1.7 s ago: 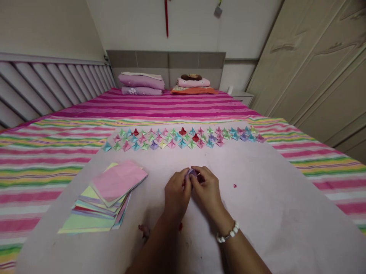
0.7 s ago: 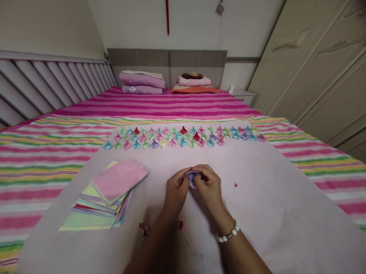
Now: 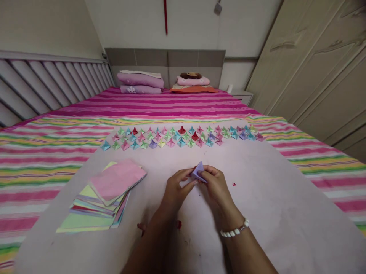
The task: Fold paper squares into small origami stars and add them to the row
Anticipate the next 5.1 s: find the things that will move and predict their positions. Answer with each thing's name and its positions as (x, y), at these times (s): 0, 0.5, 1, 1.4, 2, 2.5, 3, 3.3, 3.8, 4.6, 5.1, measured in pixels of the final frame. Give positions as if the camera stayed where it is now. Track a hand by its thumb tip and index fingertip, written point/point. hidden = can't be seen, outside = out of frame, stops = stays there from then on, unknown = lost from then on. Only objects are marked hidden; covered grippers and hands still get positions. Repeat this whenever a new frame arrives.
lavender origami paper: (198, 172) (199, 172) (196, 173) (199, 173) (194, 174) (197, 173) (196, 177) (191, 173) (192, 171) (192, 174) (192, 175)
left hand: (196, 181)/(195, 169) (194, 176)/(193, 170) (189, 173)/(193, 171) (189, 173)/(190, 170) (188, 174)/(187, 176) (197, 184)/(191, 164) (198, 184)/(201, 178) (195, 176)/(195, 179) (198, 179)/(196, 185) (193, 176)/(191, 172) (188, 172)/(192, 175)
right hand: (198, 172)/(196, 170) (197, 170)/(196, 165) (196, 173)/(195, 167) (196, 172)/(195, 168) (197, 174)/(195, 168) (199, 175)/(196, 164) (199, 174)/(195, 165) (198, 165)/(193, 166) (195, 172)/(196, 162) (194, 174)/(193, 170) (197, 176)/(195, 173)

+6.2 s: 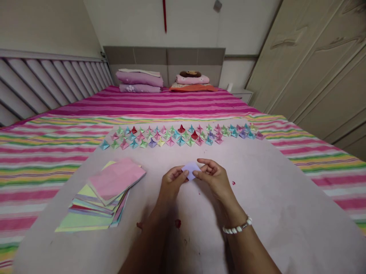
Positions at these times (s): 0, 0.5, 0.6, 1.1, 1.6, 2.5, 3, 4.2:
left hand: (190, 171)/(189, 169) (188, 172)/(188, 171) (190, 175)/(191, 172) (182, 165)/(189, 169) (188, 173)/(189, 171) (190, 173)/(190, 176) (192, 173)/(189, 167) (188, 172)/(191, 168)
right hand: (194, 172)/(198, 161) (193, 177)/(193, 159) (192, 178)/(190, 163) (194, 174)/(196, 172) (194, 174)/(193, 170) (191, 174)/(194, 177) (195, 168)/(194, 172) (193, 172)/(191, 173)

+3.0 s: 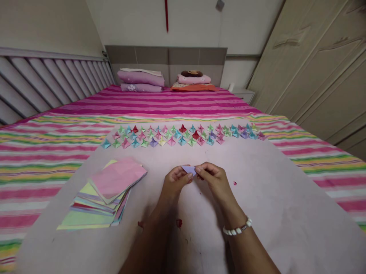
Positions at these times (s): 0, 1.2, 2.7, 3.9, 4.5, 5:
lavender origami paper: (189, 170) (193, 174) (193, 171) (187, 177) (190, 170) (191, 172)
left hand: (193, 173)/(190, 167) (190, 172)/(192, 168) (193, 177)/(196, 171) (187, 169)/(186, 181) (191, 172)/(187, 169) (193, 174)/(190, 171)
right hand: (196, 167)/(195, 172) (194, 172)/(192, 173) (196, 168)/(194, 168) (187, 179)/(193, 186) (190, 174)/(194, 179) (191, 176)/(191, 170)

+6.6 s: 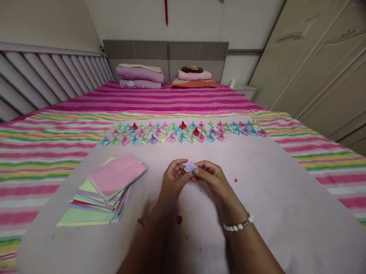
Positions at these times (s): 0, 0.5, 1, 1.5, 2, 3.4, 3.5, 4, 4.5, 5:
left hand: (193, 172)/(187, 162) (194, 172)/(191, 167) (191, 169)/(189, 166) (191, 170)/(190, 167) (193, 170)/(190, 172) (189, 167)/(187, 175) (187, 166)/(186, 173) (188, 166)/(191, 169) (191, 168)/(192, 170) (193, 171)/(192, 169)

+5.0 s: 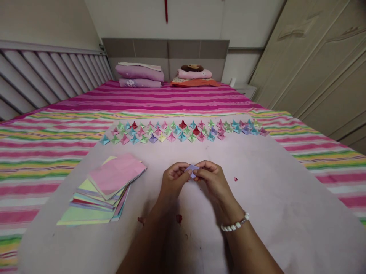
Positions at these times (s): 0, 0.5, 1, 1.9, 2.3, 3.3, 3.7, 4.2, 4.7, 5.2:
left hand: (193, 170)/(192, 168) (188, 172)/(194, 171) (193, 172)/(189, 173) (191, 169)/(193, 174) (192, 168)/(193, 175) (191, 165)/(189, 180) (188, 165)/(188, 181) (194, 173)/(195, 172) (189, 172)/(192, 172) (188, 175)/(191, 177)
right hand: (194, 170)/(195, 169) (195, 171)/(194, 167) (196, 170)/(192, 165) (194, 169)/(194, 166) (196, 166)/(197, 169) (193, 167)/(200, 176) (193, 167)/(201, 175) (198, 166)/(201, 173) (197, 165)/(198, 170) (193, 175)/(191, 175)

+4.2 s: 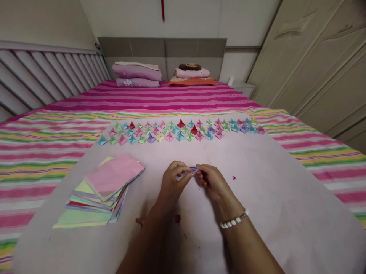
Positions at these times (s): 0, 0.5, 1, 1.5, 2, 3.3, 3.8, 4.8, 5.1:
left hand: (193, 173)/(194, 171) (188, 171)/(190, 172) (187, 175)/(189, 177) (182, 174)/(184, 175) (182, 177)/(182, 177) (186, 178)/(191, 174) (187, 174)/(191, 177) (189, 169)/(188, 165) (189, 169)/(188, 164)
right hand: (196, 165)/(199, 173) (195, 164)/(196, 169) (192, 174)/(189, 175) (195, 173)/(193, 173) (199, 173)/(193, 175) (198, 174)/(191, 175) (196, 174)/(189, 176) (190, 171)/(187, 161) (189, 170)/(184, 168)

